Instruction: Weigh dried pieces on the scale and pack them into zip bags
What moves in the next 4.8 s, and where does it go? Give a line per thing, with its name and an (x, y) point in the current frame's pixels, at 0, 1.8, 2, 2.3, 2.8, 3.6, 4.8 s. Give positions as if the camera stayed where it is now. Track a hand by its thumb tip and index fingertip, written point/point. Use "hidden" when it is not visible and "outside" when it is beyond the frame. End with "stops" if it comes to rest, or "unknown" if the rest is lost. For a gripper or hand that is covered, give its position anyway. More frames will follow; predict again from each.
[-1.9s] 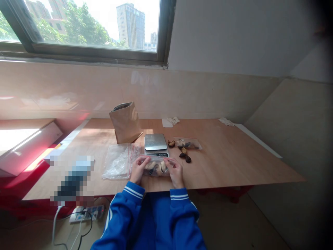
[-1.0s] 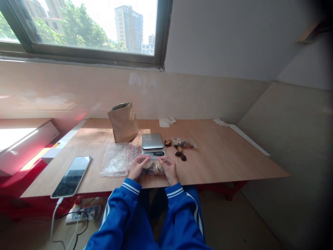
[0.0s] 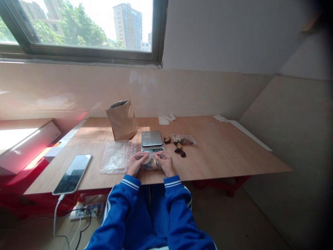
clear zip bag of dried pieces: (150, 162) (150, 162) (151, 163) (170, 148) (178, 145) (189, 140) (189, 140)
bunch of dark dried pieces: (180, 151) (180, 151) (180, 151) (180, 151) (180, 151) (179, 150) (152, 135)
left hand: (148, 156)/(149, 155) (141, 152)/(147, 157) (135, 151)/(145, 157) (135, 151)/(147, 154) (140, 152)/(148, 156) stops
right hand: (155, 155)/(155, 155) (160, 153)/(153, 156) (167, 152)/(156, 157) (187, 137)/(177, 142) unknown

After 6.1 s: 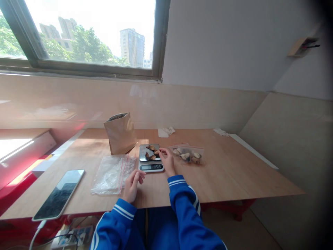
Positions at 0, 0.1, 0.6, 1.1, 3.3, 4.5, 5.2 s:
brown paper pouch with red label: (121, 134) (121, 134) (121, 134) (123, 137) (131, 156) stops
left hand: (139, 173)/(145, 175) (135, 172)/(137, 169) (121, 151)/(102, 142) (121, 154)/(115, 149) (120, 159)/(118, 152) stops
right hand: (162, 151)/(161, 150) (164, 153)/(161, 150) (154, 159)/(159, 149) (155, 159)/(151, 155) (132, 160)/(128, 155) unknown

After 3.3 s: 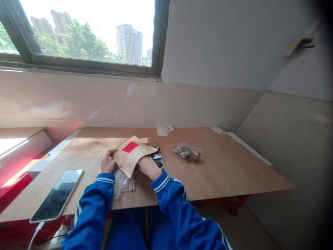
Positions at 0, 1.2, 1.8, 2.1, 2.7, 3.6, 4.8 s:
brown paper pouch with red label: (131, 154) (132, 156) (133, 156) (132, 157) (131, 155) (130, 151) (129, 148)
dark dried piece: hidden hidden (142, 168) (142, 168) (145, 165) (157, 151) (157, 154)

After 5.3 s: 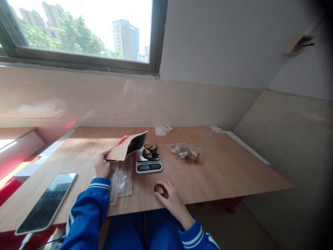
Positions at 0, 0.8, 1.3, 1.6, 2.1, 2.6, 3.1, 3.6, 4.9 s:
brown paper pouch with red label: (126, 147) (125, 145) (124, 144) (118, 139) (112, 136) stops
clear zip bag with red seal: hidden hidden hidden hidden hidden hidden (119, 178) (119, 178) (130, 171)
rounded brown dried piece: (159, 189) (144, 160) (141, 156) stops
left hand: (113, 159)/(110, 151) (113, 158)/(110, 152) (113, 157)/(109, 152) (112, 156)/(107, 153) (111, 155)/(105, 152) (113, 154)/(105, 151) (101, 157)/(98, 153) (109, 167)/(113, 167) (124, 173)/(122, 170)
right hand: (159, 193)/(155, 183) (142, 163)/(141, 160) (146, 157)/(142, 154) (169, 161)/(164, 157) (171, 161)/(165, 160) (166, 159)/(162, 154) (162, 160)/(159, 151) (165, 160)/(163, 150) (144, 165)/(145, 161)

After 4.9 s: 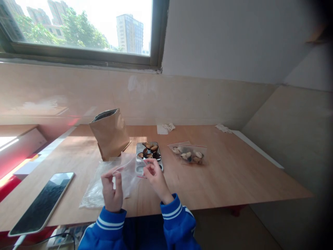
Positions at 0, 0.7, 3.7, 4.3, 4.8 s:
clear zip bag with red seal: (126, 173) (128, 159) (124, 161) stops
bunch of dark dried pieces: (148, 151) (148, 151) (146, 148) (137, 138) (125, 158)
curved brown dried piece: (154, 147) (154, 147) hidden (147, 143) hidden
left hand: (120, 175)/(118, 172) (123, 161)/(119, 161) (116, 161)/(114, 157) unknown
right hand: (142, 168)/(143, 162) (156, 158)/(151, 154) (145, 151)/(144, 144) (142, 143)/(137, 137) (127, 142)/(124, 142)

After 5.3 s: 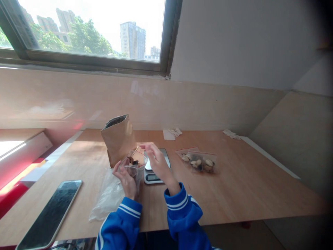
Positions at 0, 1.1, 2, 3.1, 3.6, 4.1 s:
clear zip bag with red seal: (134, 167) (171, 184) (170, 186) (165, 191) stops
bunch of dark dried pieces: (133, 164) (171, 188) (170, 189) (165, 195) stops
left hand: (122, 168)/(120, 163) (152, 171)/(158, 170) (156, 180)/(158, 173) (146, 180)/(145, 178) (150, 177)/(150, 177) (149, 180)/(149, 179)
right hand: (148, 147)/(140, 148) (194, 172)/(179, 168) (185, 177)/(178, 175) (187, 180)/(182, 179) (189, 178)/(183, 180) (184, 181)/(183, 180)

